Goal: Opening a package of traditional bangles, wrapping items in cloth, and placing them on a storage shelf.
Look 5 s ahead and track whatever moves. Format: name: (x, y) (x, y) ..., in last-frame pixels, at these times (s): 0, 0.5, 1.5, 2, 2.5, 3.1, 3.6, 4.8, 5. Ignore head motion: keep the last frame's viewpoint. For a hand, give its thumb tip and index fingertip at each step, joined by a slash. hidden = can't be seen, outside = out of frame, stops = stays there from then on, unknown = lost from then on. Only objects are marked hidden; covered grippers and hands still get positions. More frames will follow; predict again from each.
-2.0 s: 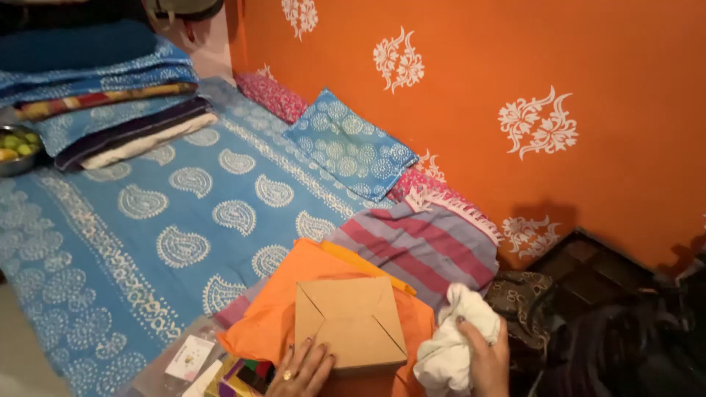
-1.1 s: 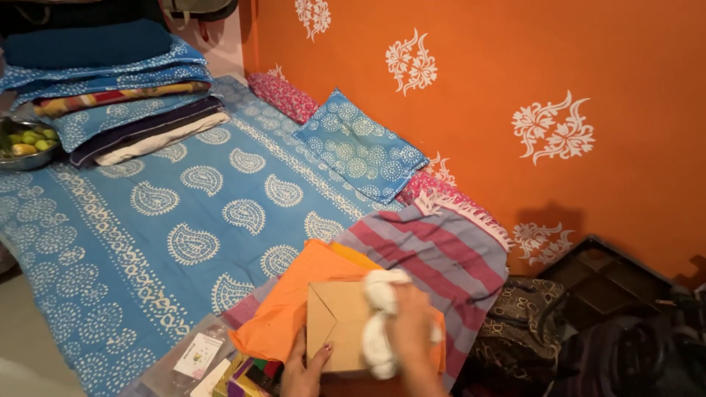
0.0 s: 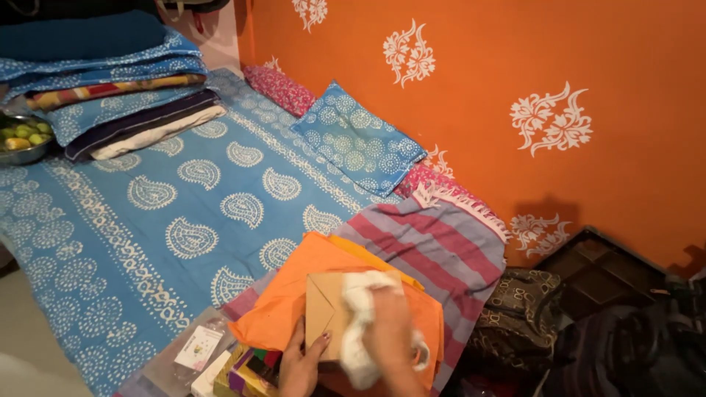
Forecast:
OnePlus cardboard box: (351, 316) (359, 319) (357, 319) (352, 312) (328, 315) (326, 294) (327, 291) (325, 291) (331, 294)
white wiping cloth: (364, 323) (343, 332) (332, 348) (324, 335) (371, 356) (376, 373) (300, 314) (380, 301) (374, 315)
left hand: (325, 335)/(309, 317) (326, 335)/(307, 317) (315, 346)/(308, 317) (309, 336)/(299, 311) (306, 347)/(300, 331) (310, 342)/(292, 263) (290, 325)/(280, 255) (296, 334)/(286, 257) (312, 340)/(299, 257)
right hand: (370, 326)/(369, 290) (350, 334)/(346, 304) (339, 371)/(335, 326) (318, 364)/(323, 320) (381, 335)/(408, 329) (397, 353)/(406, 339) (309, 326)/(311, 284) (381, 286)/(398, 279) (386, 293)/(392, 287)

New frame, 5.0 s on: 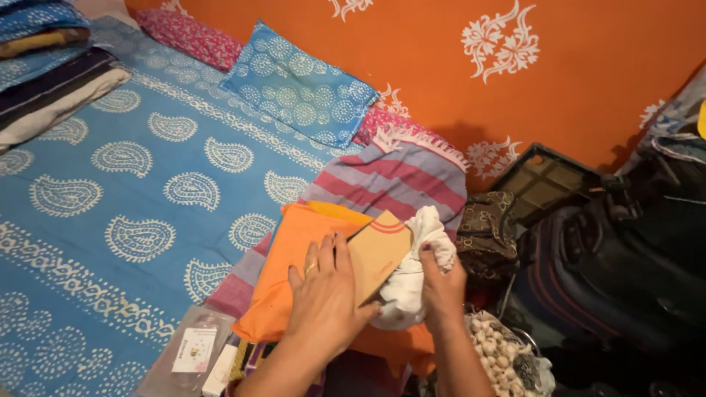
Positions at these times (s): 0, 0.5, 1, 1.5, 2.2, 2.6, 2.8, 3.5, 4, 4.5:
OnePlus cardboard box: (373, 259) (392, 274) (356, 291) (345, 300) (339, 298) (338, 295) stops
white wiping cloth: (414, 268) (410, 318) (410, 326) (396, 344) (363, 288) (363, 296) (397, 292) (355, 365) (389, 323) (399, 313)
left hand: (374, 311)/(336, 230) (371, 314)/(376, 240) (348, 368)/(338, 312) (334, 328)/(288, 319) (322, 310)/(285, 298) (315, 302)/(288, 287) (315, 299)/(292, 289) (321, 301)/(298, 282) (320, 298)/(294, 276) (319, 296)/(292, 275)
right hand: (424, 245)/(423, 237) (437, 284)/(414, 279) (417, 302)/(405, 298) (405, 324)/(401, 313) (366, 313)/(366, 280) (362, 322)/(366, 289) (396, 291)/(411, 274) (372, 347)/(386, 334) (364, 350)/(374, 321) (404, 290)/(417, 282)

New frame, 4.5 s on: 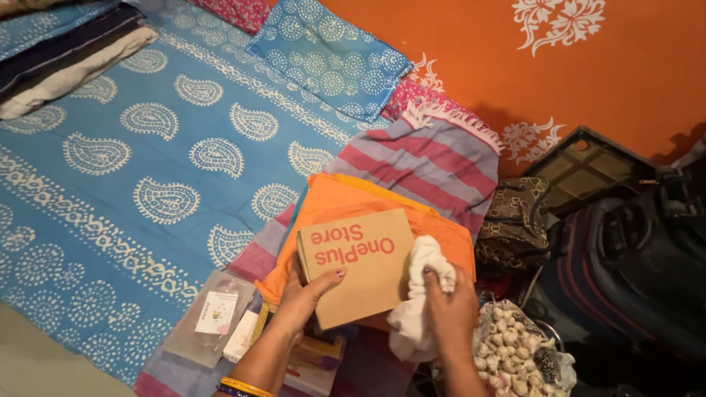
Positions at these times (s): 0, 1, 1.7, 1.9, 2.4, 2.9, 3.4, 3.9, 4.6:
OnePlus cardboard box: (357, 268) (363, 285) (365, 283) (360, 287) (365, 284) (380, 288) (389, 260) (375, 260) (343, 243)
white wiping cloth: (420, 296) (345, 238) (428, 325) (426, 348) (386, 311) (441, 340) (487, 284) (450, 271) (409, 280)
left hand: (339, 273)/(312, 250) (335, 282)/(313, 251) (338, 278)/(329, 254) (335, 280)/(327, 258) (336, 278)/(323, 257) (353, 313)/(330, 248) (347, 303)/(327, 237) (339, 309)/(315, 244) (322, 272)/(296, 245)
right hand: (426, 273)/(441, 265) (334, 221)/(350, 200) (410, 306)/(407, 303) (442, 323)/(430, 320) (377, 352)/(376, 311) (455, 307)/(444, 292) (506, 269)/(506, 260) (466, 247)/(473, 239) (414, 277)/(433, 254)

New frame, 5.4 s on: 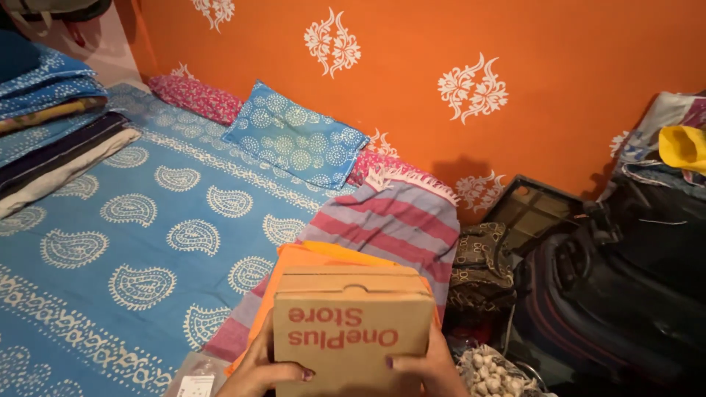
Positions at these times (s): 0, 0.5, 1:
OnePlus cardboard box: (353, 336) (375, 341) (410, 345)
left hand: (302, 375)/(299, 295) (305, 341)/(316, 305) (320, 325)/(343, 324)
right hand: (396, 360)/(403, 299) (452, 366)/(468, 342) outside/(461, 394)

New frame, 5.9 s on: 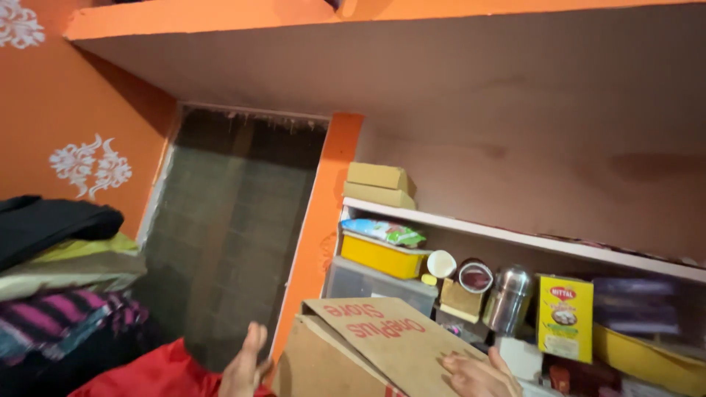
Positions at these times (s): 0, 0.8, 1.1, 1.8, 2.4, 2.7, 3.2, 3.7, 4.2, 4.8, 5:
OnePlus cardboard box: (373, 355) (428, 223) (479, 231) (452, 242) (429, 216) (424, 205) (412, 196) (407, 201) (405, 199) stops
left hand: (248, 336)/(254, 329) (372, 255)/(381, 198) (383, 215)/(398, 171) (380, 193)/(394, 155) (380, 186)/(385, 149) (377, 178)/(383, 146) (375, 179)/(373, 163) (374, 185)/(372, 168) (379, 189)/(370, 175) (380, 183)/(349, 165) (379, 183)/(350, 164)
right hand: outside/(449, 388) (430, 258)/(447, 208) (429, 211)/(450, 174) (418, 200)/(444, 168) (423, 188)/(429, 154) (426, 180)/(426, 142) (401, 183)/(417, 139) (408, 174)/(414, 152) (404, 179)/(413, 163) stops

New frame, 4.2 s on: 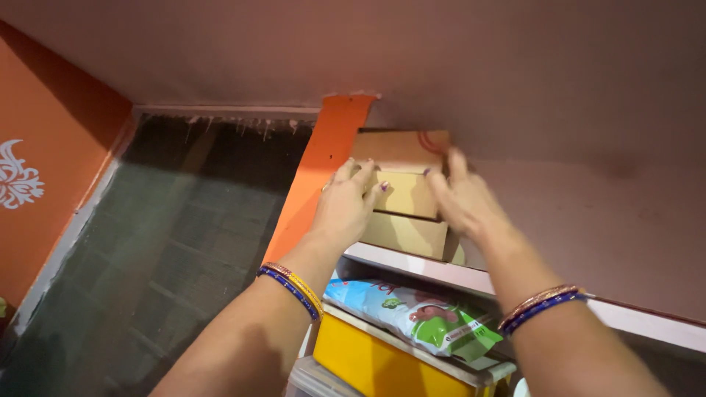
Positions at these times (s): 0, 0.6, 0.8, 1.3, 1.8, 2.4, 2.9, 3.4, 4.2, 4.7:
OnePlus cardboard box: (400, 152) (396, 143) (397, 143) (385, 150) (361, 146) (354, 174) (354, 174) hidden hidden hidden
left hand: (384, 188)/(371, 164) (389, 180)/(341, 150) (387, 179)/(344, 149) (385, 188)/(361, 157) (382, 191)/(361, 161) (361, 204)/(350, 164) (179, 284)/(174, 210) outside unknown
right hand: (433, 172)/(453, 148) (433, 170)/(447, 139) (431, 170)/(446, 142) (408, 186)/(432, 163) (404, 192)/(433, 161) (375, 192)/(394, 157) (199, 265)/(228, 203) outside unknown

